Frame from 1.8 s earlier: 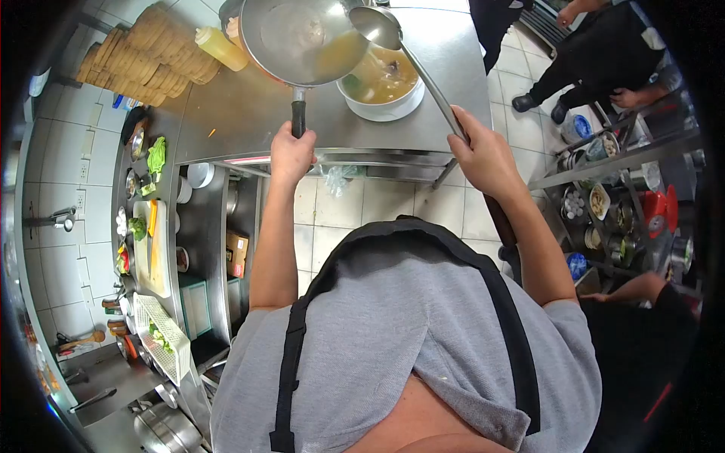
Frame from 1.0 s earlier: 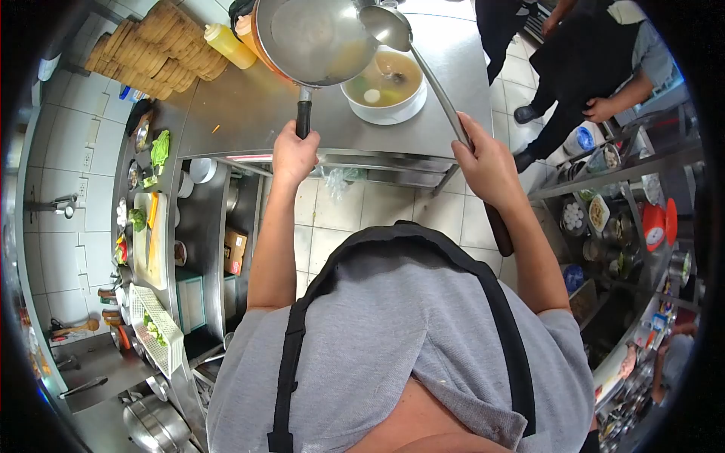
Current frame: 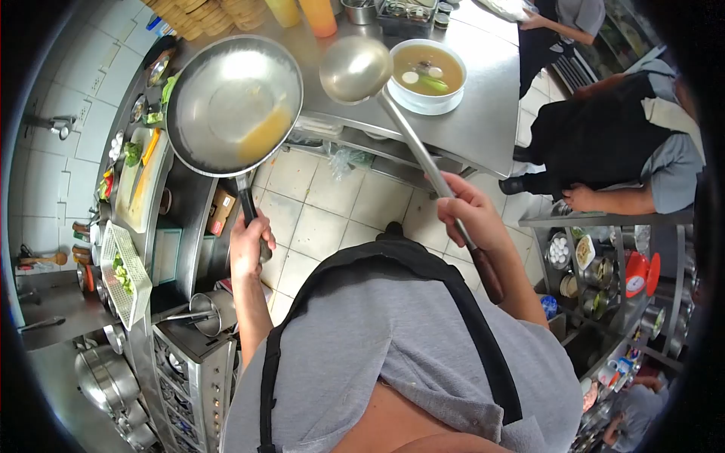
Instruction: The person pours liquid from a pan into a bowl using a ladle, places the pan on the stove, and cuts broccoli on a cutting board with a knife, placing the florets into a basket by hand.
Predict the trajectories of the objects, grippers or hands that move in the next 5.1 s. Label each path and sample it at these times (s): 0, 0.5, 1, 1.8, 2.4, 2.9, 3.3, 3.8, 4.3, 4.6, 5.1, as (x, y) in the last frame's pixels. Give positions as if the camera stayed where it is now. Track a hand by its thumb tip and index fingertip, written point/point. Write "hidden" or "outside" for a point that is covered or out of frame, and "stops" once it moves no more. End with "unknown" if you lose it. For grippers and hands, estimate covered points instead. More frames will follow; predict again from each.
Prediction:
steel frying pan with black handle: (234, 106) (232, 273) (238, 362) (211, 400) (169, 379) (160, 365) stops
long steel ladle: (410, 138) (357, 227) (253, 265) (188, 323) (192, 313) stops
left hand: (265, 219)/(264, 219) (277, 339)/(277, 337) (288, 385)/(290, 384) (236, 395)/(239, 394) (187, 382)/(189, 381) (175, 370)/(181, 365) (174, 371)/(179, 368) (153, 343)/(156, 342) (155, 350)/(160, 345) (173, 363)/(179, 362) (175, 362)/(188, 364)
right hand: (441, 203)/(428, 177) (359, 270)/(359, 264) (242, 310)/(240, 298) (152, 355)/(149, 354) (220, 268)/(223, 262) (251, 287)/(254, 280) (220, 278)/(222, 272) (244, 246)/(246, 244) (231, 241)/(235, 240) (233, 238)/(237, 237) (252, 230)/(258, 229)

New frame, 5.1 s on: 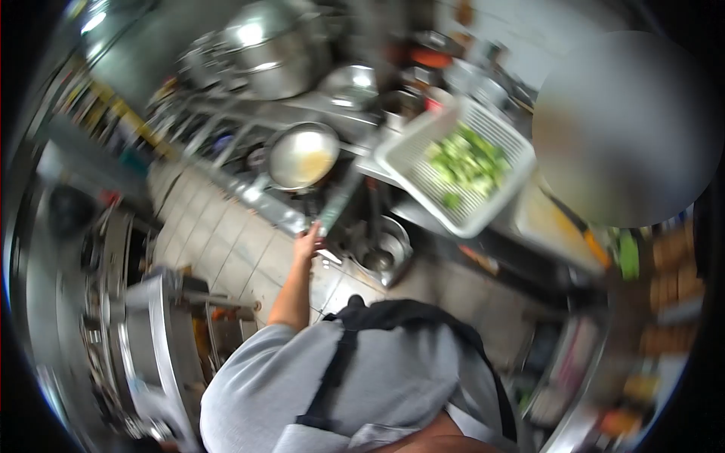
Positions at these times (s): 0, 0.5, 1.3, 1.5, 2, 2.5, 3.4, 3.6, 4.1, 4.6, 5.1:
left hand: (319, 222)/(314, 230) (398, 290)/(389, 283) (314, 291)/(311, 288) (280, 277)/(280, 277) (232, 177)/(230, 177) (197, 59)/(203, 64) (209, 46)/(211, 54) (210, 48)/(214, 57) (204, 90)/(198, 99) (213, 148)/(203, 151) (227, 209)/(222, 219)
right hand: (474, 350)/(473, 355) (486, 352)/(490, 347) (496, 248)/(500, 235) (422, 209)/(428, 194) (318, 106)/(323, 89) (213, 25)/(217, 17) (236, 2)/(248, 0) (241, 2)/outside (228, 40)/(234, 28) (259, 131)/(265, 116) (212, 192)/(214, 184)

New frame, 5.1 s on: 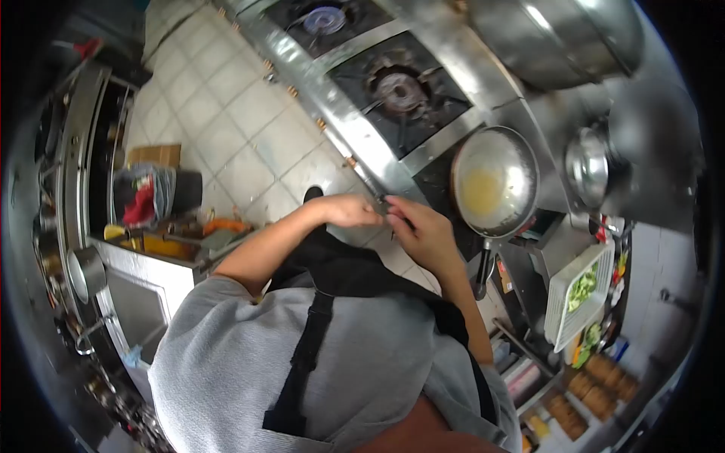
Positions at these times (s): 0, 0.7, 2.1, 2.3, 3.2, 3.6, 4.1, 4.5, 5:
left hand: (380, 221)/(360, 227) (348, 170)/(341, 162) (356, 170)/(356, 167) (359, 173)/(358, 170) (281, 235)/(279, 229) (415, 316)/(410, 314) (480, 390)/(483, 387) (548, 383)/(554, 381) (564, 358)/(577, 356)
right hand: (396, 217)/(398, 195) (347, 180)/(347, 176) (349, 179)/(347, 174) (349, 180)/(348, 175) (337, 212)/(339, 209) (435, 362)/(436, 357) (448, 397)/(450, 394) (484, 386)/(484, 383) (560, 373)/(563, 370)

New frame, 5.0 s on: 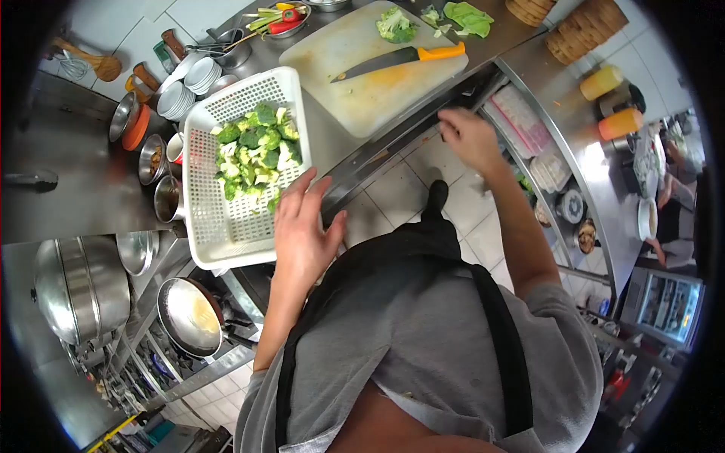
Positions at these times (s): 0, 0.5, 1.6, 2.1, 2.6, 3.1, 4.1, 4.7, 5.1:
chef's knife with orange handle: (399, 58) (394, 63) (493, 29) (533, 60) (484, 30) (429, 35) (453, 50) stops
broccoli head: (397, 25) (397, 25) (397, 25) (405, 26) (369, 48) (382, 54) (393, 40) stops
left hand: (334, 215)/(327, 180) (386, 99)/(363, 76) outside outside (394, 43)/(367, 37) (401, 59)/(380, 31) (400, 44)/(383, 21) (401, 49)/(386, 27) (403, 49)/(390, 27)
right hand: (445, 127)/(443, 114) (443, 56)/(433, 47) (524, 66)/(527, 60) (548, 97)/(548, 96) (514, 68)/(510, 70) (478, 64)/(469, 56) (511, 81)/(490, 55) (513, 87)/(490, 59) (504, 80)/(480, 54)

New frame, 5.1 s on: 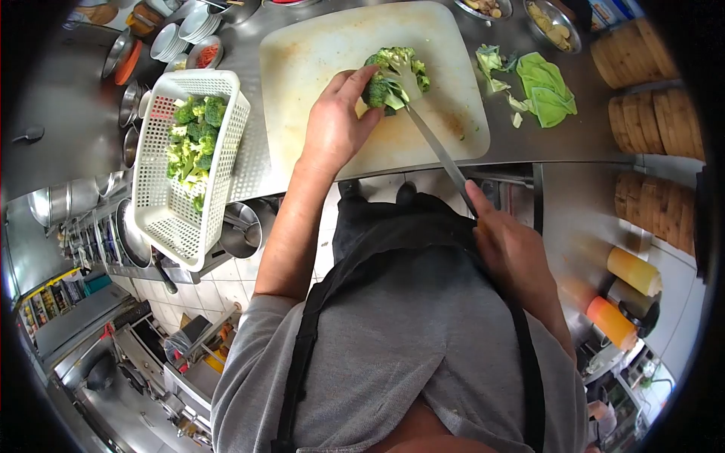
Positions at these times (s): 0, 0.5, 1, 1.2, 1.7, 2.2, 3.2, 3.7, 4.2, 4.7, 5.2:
chef's knife with orange handle: (439, 151) (469, 131) (466, 124) (475, 115) (464, 119) (481, 108) (424, 160) (420, 160) (422, 160) (422, 160) (462, 141)
broccoli head: (397, 77) (371, 61) stops
broccoli floret: hidden (325, 110) (296, 117) (289, 131) (283, 116) (317, 120) (228, 119) hidden hidden hidden hidden
left hand: (376, 108)/(374, 68) (316, 113)/(310, 92) (273, 112)/(310, 97) (263, 116)/(307, 106) (273, 115)/(285, 95) (302, 163)/(267, 126) (235, 136)/(200, 118) (205, 120)/(180, 103) (211, 112)/(193, 101) (185, 118)/(177, 106) (366, 77)/(351, 49)
right hand: (480, 237)/(473, 185) (503, 216)/(504, 162) (493, 211)/(496, 176) (494, 208)/(495, 174) (487, 198)/(483, 173) (495, 195)/(493, 170) (477, 209)/(449, 168) (473, 203)/(443, 163) (473, 207)/(446, 164) (471, 209)/(448, 163) (485, 214)/(487, 157)

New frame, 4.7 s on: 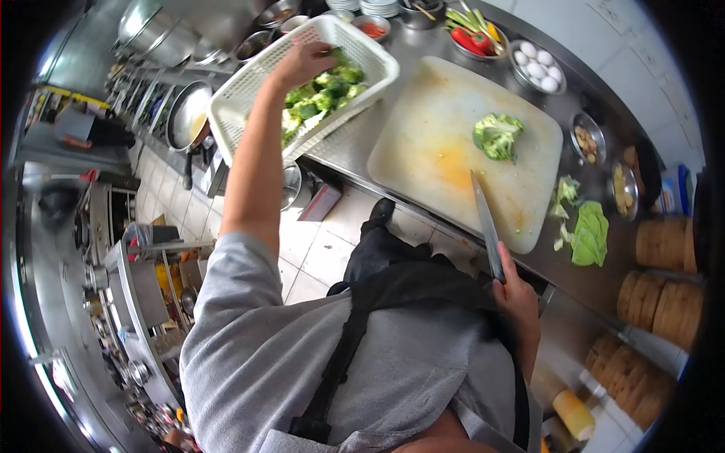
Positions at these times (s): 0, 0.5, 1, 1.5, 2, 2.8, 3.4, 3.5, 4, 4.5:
chef's knife with orange handle: (487, 229) (524, 233) (517, 199) (515, 197) (507, 198) (547, 231) (528, 258) (520, 267) (506, 262) (506, 242)
broccoli head: (497, 136) (500, 136) (500, 139) (503, 140) (503, 136) (503, 135) (502, 177) (503, 177) (486, 177) (494, 178)
left hand: (333, 63)/(329, 48) (490, 145)/(493, 119) (493, 139)/(490, 127) (499, 142)/(495, 130) (492, 135)/(491, 131) (487, 149)/(488, 126) (467, 196)/(490, 176) (486, 174)/(498, 142) (466, 179)/(468, 154) (474, 186)/(484, 157)
right hand: (498, 286)/(504, 242) (508, 294)/(533, 254) (511, 255)/(529, 214) (511, 253)/(528, 213) (504, 251)/(520, 212) (529, 280)/(553, 251) (513, 317)/(538, 282) (510, 326)/(533, 289) (499, 324)/(518, 283) (501, 319)/(517, 273)

